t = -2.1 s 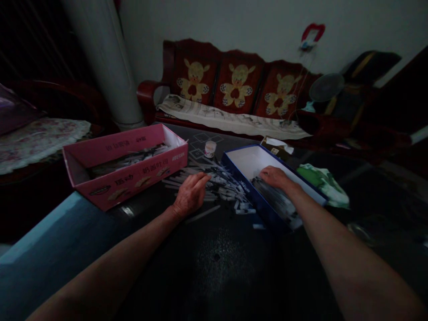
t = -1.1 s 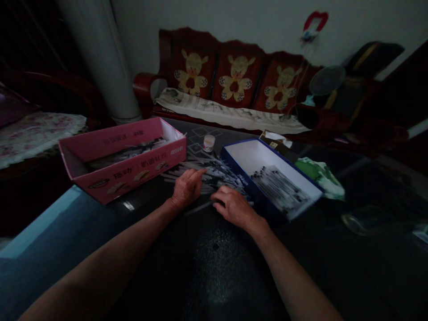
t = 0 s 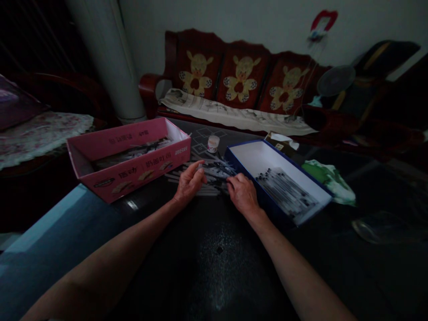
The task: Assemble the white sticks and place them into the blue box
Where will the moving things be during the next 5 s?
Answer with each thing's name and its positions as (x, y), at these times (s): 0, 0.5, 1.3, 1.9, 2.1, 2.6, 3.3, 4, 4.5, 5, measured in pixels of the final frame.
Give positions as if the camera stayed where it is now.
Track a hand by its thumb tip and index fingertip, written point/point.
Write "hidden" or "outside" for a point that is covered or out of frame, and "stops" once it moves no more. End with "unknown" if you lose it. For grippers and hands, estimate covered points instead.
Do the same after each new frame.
thin pen refill: hidden hidden (244, 170) (231, 174) (239, 171) (223, 178) hidden hidden hidden hidden
small dark pen tip: hidden hidden hidden hidden hidden hidden (217, 198) (221, 182) (219, 178) (218, 180)
left hand: (205, 168)/(205, 162) (207, 170)/(208, 163) (215, 179)/(217, 175) (216, 184)/(218, 183) (215, 183)/(216, 184) (216, 183)/(219, 176) (211, 181)/(214, 176) (212, 182)/(214, 176) (214, 184)/(218, 179) (214, 185)/(219, 180)
right hand: (228, 183)/(226, 180) (227, 180)/(226, 182) (240, 168)/(234, 168) (226, 176)/(224, 171) (243, 167)/(243, 165) (232, 172)/(233, 173) (220, 200)/(217, 199) (221, 185)/(220, 183) (221, 180)/(220, 176) (220, 182)/(218, 177)

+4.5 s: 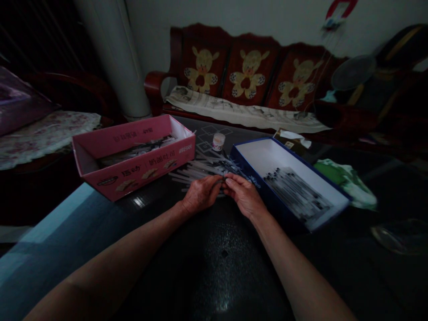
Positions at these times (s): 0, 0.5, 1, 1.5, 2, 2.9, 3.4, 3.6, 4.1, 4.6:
white translucent pen barrel: hidden hidden hidden hidden hidden hidden (223, 179) (229, 160) (202, 167) (204, 167)
left hand: (219, 184)/(224, 179) (219, 185)/(224, 180) (219, 185)/(220, 185) (223, 184)/(223, 182) (222, 185)/(223, 183) (222, 186)/(220, 188) (222, 184)/(224, 177) (214, 174)/(216, 171) (207, 167)/(208, 160) (209, 165)/(211, 162)
right hand: (226, 180)/(225, 176) (225, 182)/(223, 177) (225, 183)/(222, 180) (229, 181)/(227, 185) (227, 184)/(226, 185) (225, 182)/(227, 193) (229, 173)/(226, 187) (238, 170)/(231, 179) (234, 177)/(229, 177) (234, 182)/(229, 180)

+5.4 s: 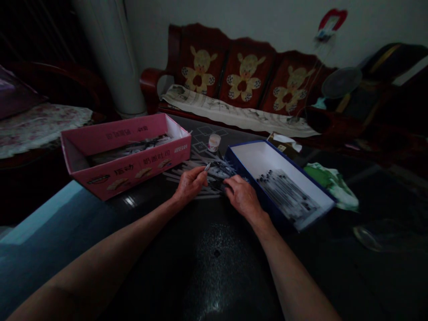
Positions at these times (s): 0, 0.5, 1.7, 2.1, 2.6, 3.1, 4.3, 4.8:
white translucent pen barrel: (205, 169) (206, 170) (216, 181) (215, 185) hidden hidden (220, 180) hidden
left hand: (208, 172)/(212, 171) (209, 173)/(212, 171) (217, 186)/(223, 179) (218, 186)/(212, 198) (217, 187)/(210, 198) (218, 186)/(213, 196) (215, 185)/(217, 182) (208, 178)/(214, 170)
right hand: (227, 188)/(222, 183) (225, 191)/(223, 188) (227, 175)/(229, 175) (223, 177)/(227, 179) (222, 178)/(226, 180) (223, 176)/(225, 178) (223, 183)/(218, 179) (281, 192)/(277, 191)

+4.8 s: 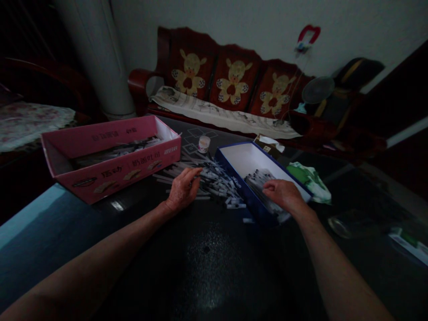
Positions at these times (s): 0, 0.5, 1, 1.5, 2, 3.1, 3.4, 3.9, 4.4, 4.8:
white translucent pen barrel: (199, 198) (199, 198) (199, 198) (199, 198) (213, 190) (188, 161) (189, 161) hidden hidden hidden
thin pen refill: hidden hidden hidden hidden hidden hidden hidden (208, 174) (223, 166) (218, 169)
left hand: (197, 178)/(203, 170) (197, 176)/(203, 171) (192, 173)/(198, 168) (189, 171)/(194, 165) (208, 193)/(210, 188) (189, 162)/(191, 159) (188, 164)/(191, 162) (189, 166)/(193, 167) (197, 173)/(198, 177) (200, 178)/(202, 175)
right hand: (265, 189)/(262, 188) (263, 190)/(263, 191) (235, 203)/(230, 203) (205, 200)/(203, 199) (215, 193)/(214, 186) (220, 185)/(215, 183) (207, 183)/(206, 182) (213, 177)/(211, 176) (222, 165)/(220, 163) (226, 164)/(223, 164)

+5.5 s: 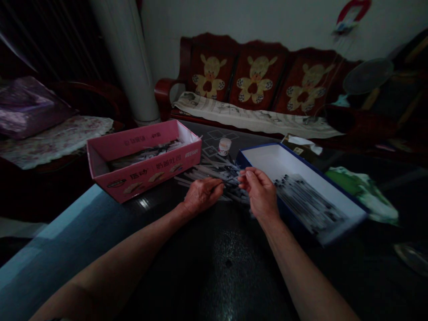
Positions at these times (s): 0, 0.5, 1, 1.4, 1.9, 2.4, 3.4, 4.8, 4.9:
thin pen refill: (238, 177) (228, 182) hidden hidden hidden hidden hidden hidden hidden
small dark pen tip: hidden hidden hidden (233, 199) (225, 181) (227, 182) (227, 181) hidden hidden
left hand: (222, 185)/(223, 188) (221, 185)/(227, 177) (220, 184)/(225, 178) (221, 186)/(225, 180) (220, 187)/(224, 180) (223, 188)/(225, 184) (223, 186)/(225, 181) (225, 190)/(227, 186) (226, 191)/(228, 187)
right hand: (247, 171)/(246, 169) (229, 185)/(229, 187) (236, 202)/(233, 202) (236, 199)/(234, 199) (227, 188)/(225, 181) (229, 184)/(228, 181) (227, 184)/(226, 181) (231, 184)/(229, 192) (231, 183)/(232, 196)

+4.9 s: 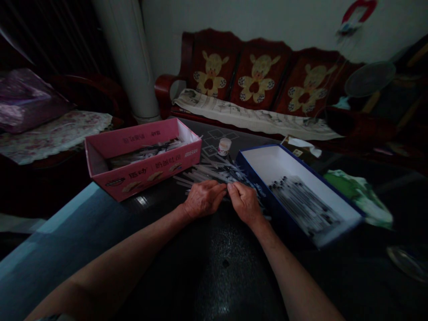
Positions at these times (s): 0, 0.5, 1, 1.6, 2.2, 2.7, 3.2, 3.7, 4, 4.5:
white translucent pen barrel: hidden hidden hidden hidden (207, 173) (212, 171) (223, 182) (224, 183) (226, 179) (227, 181)
translucent pen cap: hidden hidden hidden hidden hidden hidden hidden (248, 201) (241, 177) (234, 180)
left hand: (225, 192)/(226, 188) (226, 193)/(226, 190) (225, 193)/(226, 189) (225, 192)/(224, 190) (211, 172)/(215, 170) (217, 176)/(219, 169) (223, 186)/(227, 183) (224, 188)/(228, 183) (223, 188)/(229, 176) (224, 190)/(231, 179)
right hand: (230, 184)/(231, 197) (230, 185)/(232, 197) (230, 185)/(233, 198) (230, 187)/(229, 194) (230, 181)/(226, 189) (247, 191)/(242, 192) (256, 209)/(250, 212) (250, 203)/(245, 202) (241, 178)/(240, 170) (237, 178)/(238, 176)

